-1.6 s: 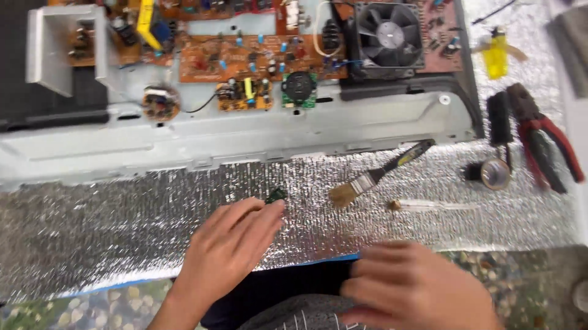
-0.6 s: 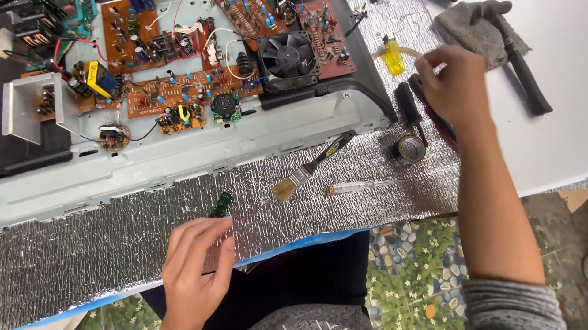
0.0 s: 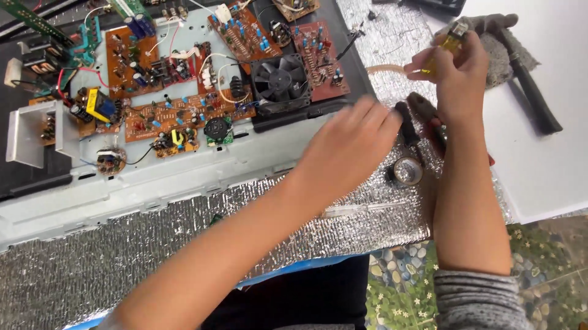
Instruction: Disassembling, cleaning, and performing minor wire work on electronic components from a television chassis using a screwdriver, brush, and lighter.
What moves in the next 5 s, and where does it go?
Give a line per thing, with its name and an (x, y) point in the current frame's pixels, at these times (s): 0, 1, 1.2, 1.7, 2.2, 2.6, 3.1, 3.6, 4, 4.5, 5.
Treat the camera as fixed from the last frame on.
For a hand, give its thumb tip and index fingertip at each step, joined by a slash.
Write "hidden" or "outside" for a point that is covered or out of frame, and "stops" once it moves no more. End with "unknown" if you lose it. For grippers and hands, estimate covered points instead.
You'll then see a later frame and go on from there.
yellow lighter: (447, 47) (335, 208) (316, 229) (286, 240) (303, 182) (297, 163) (293, 155) (291, 156) (302, 152) (322, 153) (348, 148)
curved translucent glue stick: (390, 69) (259, 195) (227, 209) (212, 223) (219, 173) (247, 144) (244, 138) (250, 145) (257, 146) (265, 135) (280, 125)
left hand: (379, 133)/(385, 123) (249, 220)/(248, 202) (199, 251)/(193, 231) (191, 272)/(189, 237) (185, 196)/(210, 187) (230, 162)/(230, 184) (226, 153)/(225, 178) (234, 157)/(229, 184) (241, 157)/(234, 183) (242, 146)/(247, 170) (254, 138)/(270, 161)
right hand: (438, 54)/(439, 42) (295, 210)/(298, 185) (267, 214)/(272, 206) (243, 228)/(243, 228) (293, 176)/(280, 196) (298, 137)/(291, 173) (294, 135)/(289, 169) (290, 137)/(286, 168) (303, 135)/(297, 165) (324, 135)/(317, 165) (354, 128)/(341, 159)

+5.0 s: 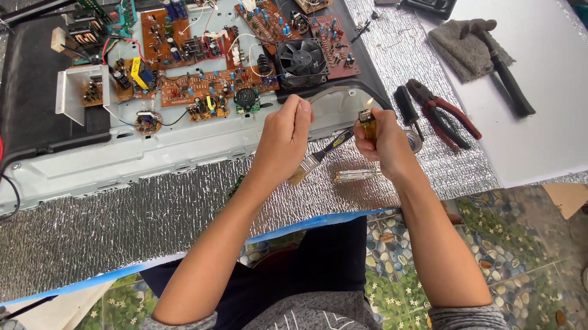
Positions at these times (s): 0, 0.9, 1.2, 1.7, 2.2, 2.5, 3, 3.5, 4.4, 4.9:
yellow lighter: (368, 126) (390, 129) (391, 131) (394, 132) (395, 132) (394, 134) (396, 133) (396, 135) (400, 133) (403, 130)
curved translucent glue stick: (320, 95) (353, 102) (356, 104) (358, 106) (355, 108) (356, 107) (358, 109) (359, 112) (361, 115) (363, 118)
left hand: (303, 100)/(311, 125) (340, 100)/(344, 129) (346, 103)/(348, 129) (349, 105)/(346, 132) (343, 107)/(342, 137) (345, 107)/(343, 134) (347, 109)/(343, 135) (351, 109)/(347, 134) (352, 112)/(347, 136) (355, 114)/(347, 141)
right hand: (374, 107)/(363, 135) (397, 111)/(385, 137) (397, 113)/(386, 138) (398, 114)/(388, 140) (400, 117)/(390, 141) (399, 119)/(390, 143) (402, 119)/(392, 145) (402, 121)/(391, 146) (404, 118)/(395, 143) (407, 114)/(398, 139)

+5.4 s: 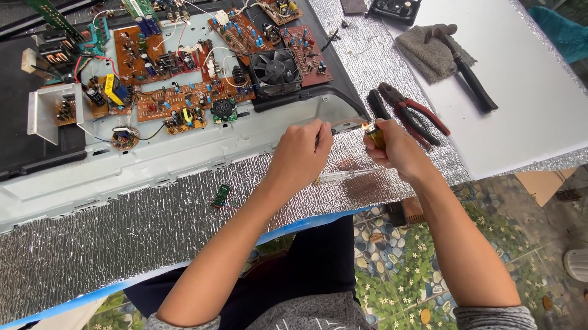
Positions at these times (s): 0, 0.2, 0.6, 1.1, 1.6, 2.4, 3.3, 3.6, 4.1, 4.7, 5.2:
yellow lighter: (376, 137) (376, 136) (386, 136) (387, 117) (381, 123) hidden (341, 162) stops
curved translucent glue stick: (336, 126) (337, 126) (330, 126) (267, 131) (211, 160) (236, 165) (253, 188) (246, 202) (248, 208) (246, 212) (248, 219)
small green circuit board with thin red wire: (221, 196) (221, 196) (221, 196) (221, 196) (221, 196) hidden (212, 213) (218, 215) (225, 216) stops
left hand: (328, 123)/(325, 149) (328, 124)/(324, 152) (316, 122)/(316, 153) (255, 142)/(255, 169) (194, 172)/(206, 199) (227, 167)/(209, 174) (199, 228)/(194, 216) (202, 228)/(201, 219) (208, 232)/(204, 222) (212, 228)/(209, 214) (215, 228)/(209, 211)
right hand: (377, 121)/(372, 145) (377, 121)/(373, 145) (397, 114)/(381, 146) (391, 117)/(390, 108) (394, 121)/(383, 110) (263, 174)/(252, 150) (250, 195)/(244, 187) (246, 213)/(235, 207) (248, 217)/(232, 216) stops

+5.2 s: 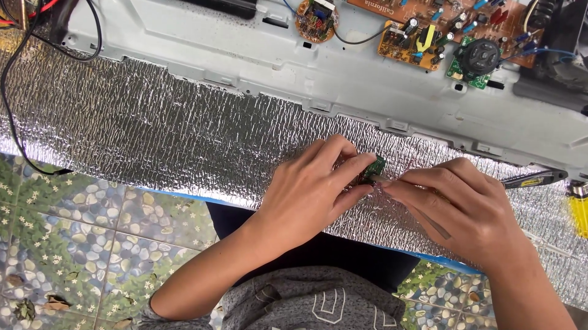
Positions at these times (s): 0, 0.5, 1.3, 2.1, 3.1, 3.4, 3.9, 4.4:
curved translucent glue stick: (411, 202) (410, 194) (407, 187) (416, 189) (414, 203) (421, 203) (422, 197) (423, 198)
left hand: (364, 186)/(367, 157) (363, 186)/(369, 155) (358, 188)/(367, 157) (358, 195)/(367, 161) (356, 182)/(350, 183) (355, 181)/(347, 184) (373, 204)/(353, 178) (355, 194)/(353, 177)
right hand: (405, 194)/(391, 189) (401, 197)/(391, 187) (397, 186)/(398, 178) (401, 183)/(397, 181) (400, 191)/(394, 192) (398, 187)/(398, 191) (407, 181)/(405, 185) (406, 182)/(404, 186)

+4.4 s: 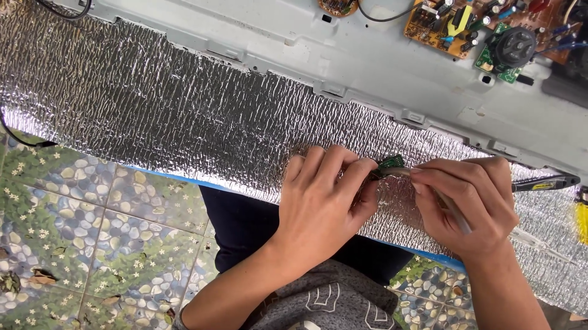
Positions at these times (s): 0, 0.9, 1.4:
curved translucent glue stick: (437, 190) (446, 197) (428, 197)
right hand: (420, 172)/(419, 176) (431, 176)/(433, 195) (417, 179)/(406, 188)

